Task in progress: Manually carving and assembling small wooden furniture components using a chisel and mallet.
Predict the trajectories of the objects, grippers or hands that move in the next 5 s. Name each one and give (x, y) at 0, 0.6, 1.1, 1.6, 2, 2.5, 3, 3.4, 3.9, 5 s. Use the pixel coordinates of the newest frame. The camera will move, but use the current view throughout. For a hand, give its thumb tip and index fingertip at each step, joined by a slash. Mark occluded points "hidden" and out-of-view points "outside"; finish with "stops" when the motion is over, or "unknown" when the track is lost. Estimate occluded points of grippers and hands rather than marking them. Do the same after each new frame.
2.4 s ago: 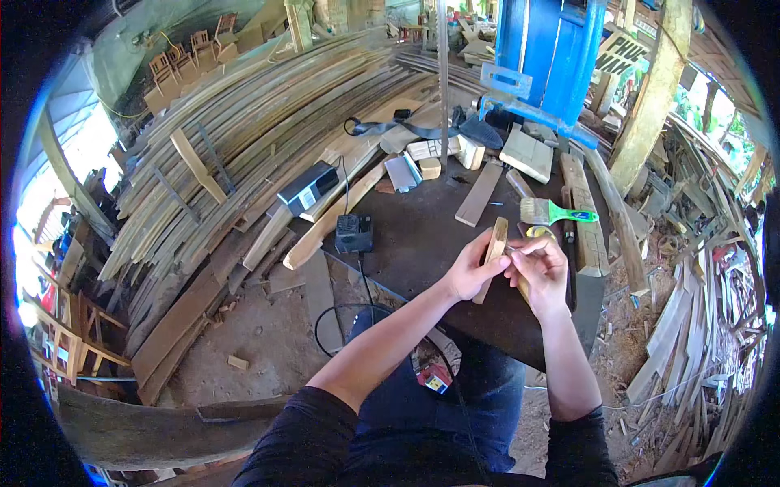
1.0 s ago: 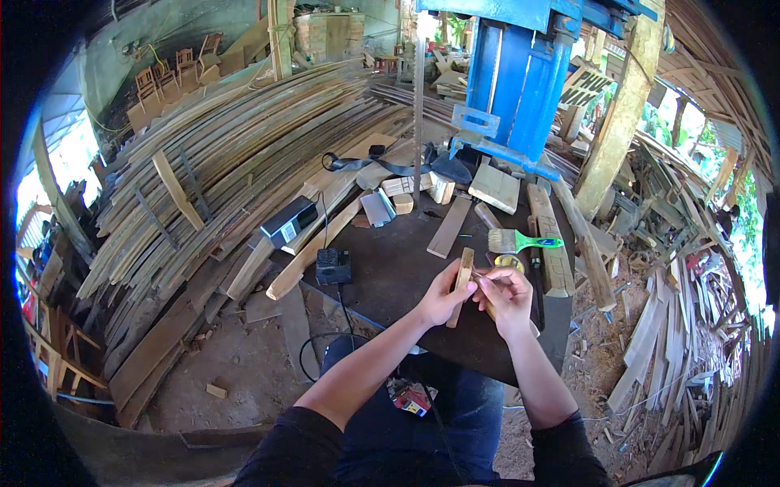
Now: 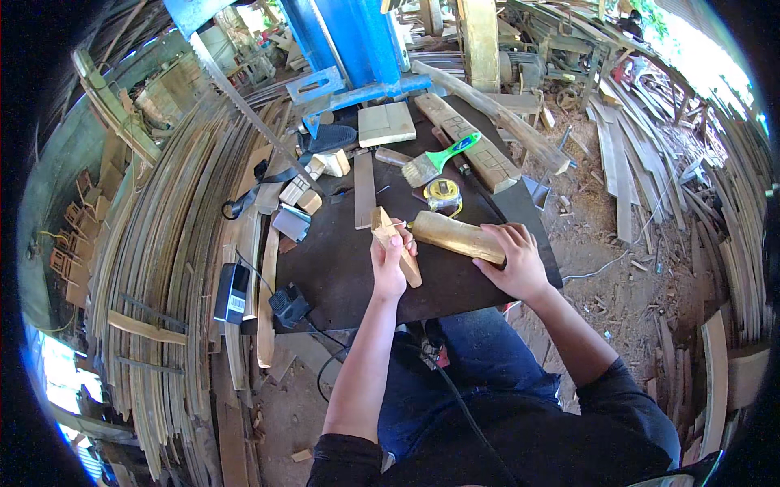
small wooden block with nails: (395, 245) (416, 238) (432, 247) (422, 281) (431, 266) (401, 254) (412, 255) (416, 255) (413, 261) (393, 268)
thick wooden club mallet: (459, 237) (469, 235) (475, 234) (483, 246) (477, 247) (465, 247) (492, 251) (513, 246) (461, 214) (501, 241)
left hand: (396, 236)/(400, 223) (432, 240)/(422, 225) (454, 267)/(415, 238) (448, 296)/(415, 257) (449, 288)/(416, 254) (429, 281)/(408, 243) (434, 287)/(411, 250) (437, 285)/(415, 249) (438, 290)/(416, 253) (412, 287)/(409, 250)
right hand: (480, 261)/(486, 227) (486, 257)/(491, 224) (491, 258)/(497, 224) (501, 271)/(509, 240) (494, 271)/(504, 240) (484, 270)/(490, 239) (501, 266)/(526, 224) (507, 239)/(506, 216) (436, 231)/(441, 173) (472, 260)/(483, 227)

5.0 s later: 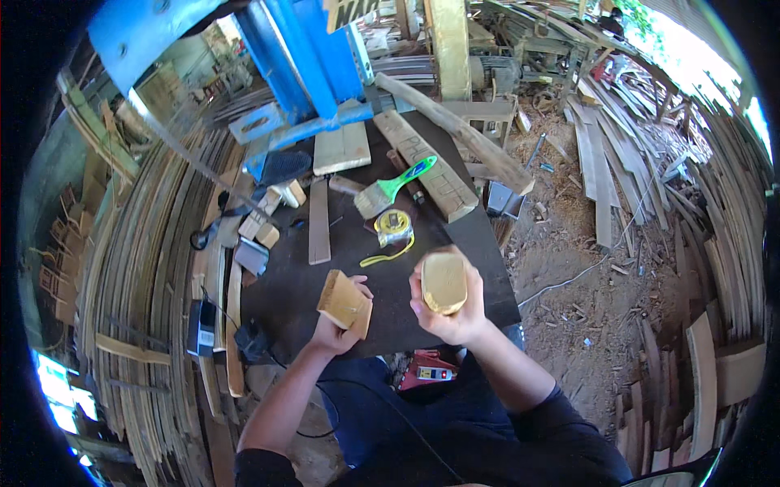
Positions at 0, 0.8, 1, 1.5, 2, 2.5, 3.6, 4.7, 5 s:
small wooden block with nails: (345, 303) (352, 338) (360, 325) (363, 341) (357, 340) (349, 348) (329, 339) (343, 347) (343, 340)
thick wooden club mallet: (444, 284) (445, 285) (451, 275) (415, 318) (419, 317) (396, 313) (367, 326) (383, 328) (401, 320)
left hand: (365, 321)/(361, 284) (336, 332)/(328, 313) (355, 304)/(356, 294) (365, 324)/(364, 319) (351, 323)/(354, 321) (338, 332)/(340, 329) (329, 321)/(330, 317) (335, 327)/(337, 323) (343, 330)/(345, 318)
right hand: (410, 306)/(424, 271) (420, 306)/(436, 271) (428, 292)/(446, 251) (404, 338)/(395, 289) (434, 329)/(419, 275) (381, 334)/(372, 286) (342, 347)/(344, 303) (352, 351)/(360, 312) (372, 344)/(375, 299)

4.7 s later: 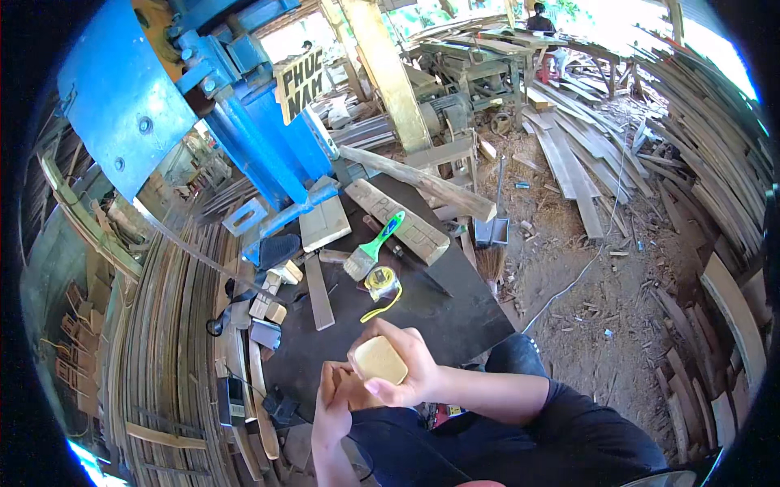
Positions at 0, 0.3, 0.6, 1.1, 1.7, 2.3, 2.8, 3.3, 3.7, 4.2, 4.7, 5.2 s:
small wooden block with nails: (357, 392) (355, 385) (361, 386) (355, 389) (352, 388) (349, 397) (348, 397) (366, 389) (361, 382) (358, 365) (377, 359) (373, 348)
thick wooden club mallet: (379, 362) (405, 351) (409, 339) (414, 326) (394, 342) (361, 357) (398, 323) (403, 319) (414, 322) (458, 344) (462, 359) (461, 327)
left hand: (346, 376)/(347, 373) (352, 376)/(353, 366) (351, 378)/(354, 370) (343, 380)/(347, 370) (336, 380)/(342, 370) (328, 380)/(333, 377) (312, 395)/(315, 382) (342, 394)/(339, 380) (347, 392)/(336, 381) (348, 390)/(339, 362) (373, 378)/(362, 361) (392, 361)/(375, 331)
right hand: (356, 384)/(358, 353) (368, 372)/(367, 339) (370, 355)/(365, 327) (372, 334)/(368, 319) (362, 348)/(360, 329) (348, 372)/(353, 349) (381, 334)/(394, 317) (389, 330)/(396, 315) (404, 331)/(411, 311) (479, 359)/(469, 320) (486, 388)/(477, 343) (469, 375)/(463, 315)

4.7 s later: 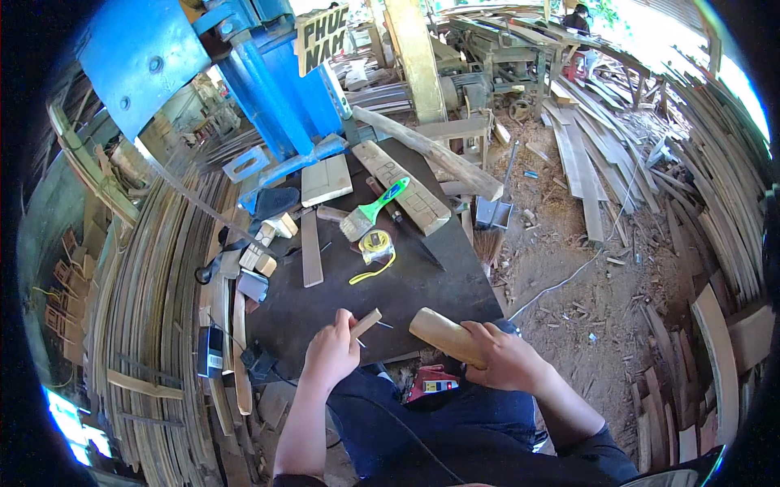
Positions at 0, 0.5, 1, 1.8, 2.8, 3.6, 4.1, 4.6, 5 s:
small wooden block with nails: (363, 325) (361, 314) (373, 309) (377, 305) (340, 315) (361, 314) (363, 317) (357, 319) (353, 311)
thick wooden club mallet: (448, 337) (452, 305) (556, 258) (566, 289) (418, 286) (421, 288) (421, 288) (416, 285) (430, 304)
left hand: (356, 345)/(347, 325) (378, 330)/(365, 297) (391, 330)/(383, 300) (390, 335)/(386, 299) (366, 334)/(357, 302) (387, 333)/(378, 307) (391, 331)/(374, 311) (388, 327)/(361, 307) (384, 322)/(362, 300)
right hand: (469, 372)/(466, 324) (455, 356)/(458, 293) (485, 375)/(480, 296) (461, 375)/(448, 327) (371, 324)/(367, 305) (346, 337)/(379, 341) (360, 341)/(370, 323) (428, 313)/(425, 273) (444, 324)/(444, 308)

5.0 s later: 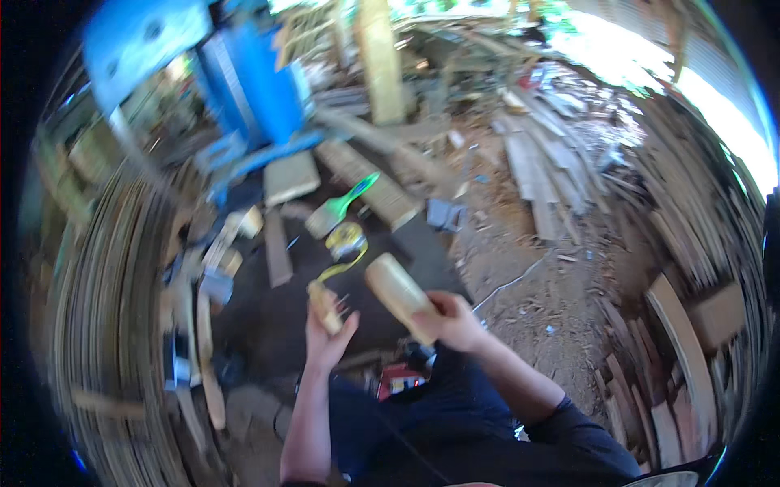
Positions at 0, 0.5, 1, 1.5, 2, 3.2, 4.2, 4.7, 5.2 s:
small wooden block with nails: (324, 308) (334, 310) (333, 342) (319, 322) (321, 321) (351, 308) (351, 316) (347, 309) (344, 309)
thick wooden club mallet: (403, 297) (368, 292) (347, 296) (384, 255) (445, 274) (458, 307) (395, 296) (512, 223) (421, 213)
left hand: (356, 318)/(333, 297) (359, 321)/(340, 306) (353, 335)/(333, 309) (342, 334)/(333, 314) (340, 331)/(335, 316) (362, 325)/(345, 302) (366, 321)/(337, 301) (364, 318)/(336, 299) (360, 317)/(335, 304)
right hand: (418, 316)/(416, 301) (392, 314)/(378, 278) (375, 333)/(353, 274) (410, 314)/(396, 239) (410, 327)/(415, 281) (438, 367)/(423, 328) (403, 358)/(402, 292) (406, 347)/(401, 281) (419, 277)/(468, 185)

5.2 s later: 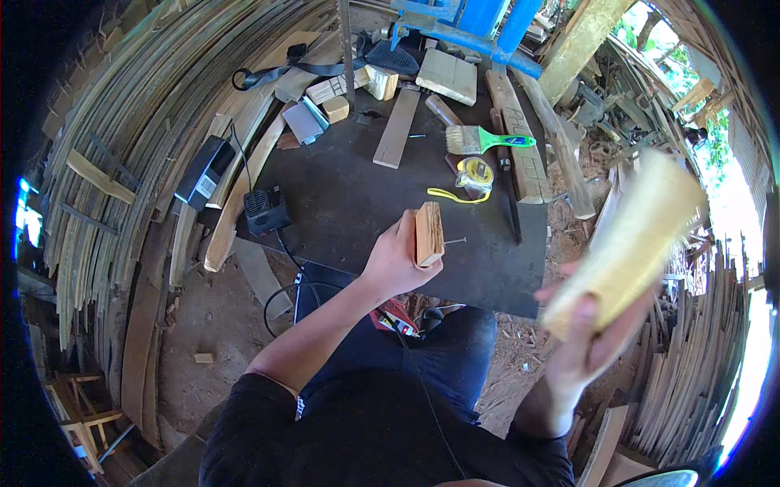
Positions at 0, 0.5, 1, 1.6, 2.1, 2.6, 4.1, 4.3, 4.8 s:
small wooden block with nails: (428, 235) (426, 234) (425, 233) (425, 233) (425, 233) (425, 234) (448, 265) (448, 265) (438, 265)
thick wooden club mallet: (624, 246) (577, 233) (546, 241) (599, 253) (613, 281) (574, 292) (479, 264) (503, 263) (503, 270)
left hand: (437, 253)/(423, 224) (435, 253)/(424, 227) (432, 253)/(424, 227) (434, 252)/(426, 227) (436, 253)/(424, 224) (433, 253)/(424, 230) (440, 256)/(459, 235) (440, 262)/(458, 239) (429, 262)/(443, 237)
right hand: (590, 299)/(656, 254) (560, 281)/(616, 230) (538, 289)/(576, 236) (538, 311)/(601, 247) (539, 313)/(621, 275) (498, 314)/(570, 277) (467, 304)/(513, 262) (487, 304)/(535, 266) (480, 317)/(534, 278)

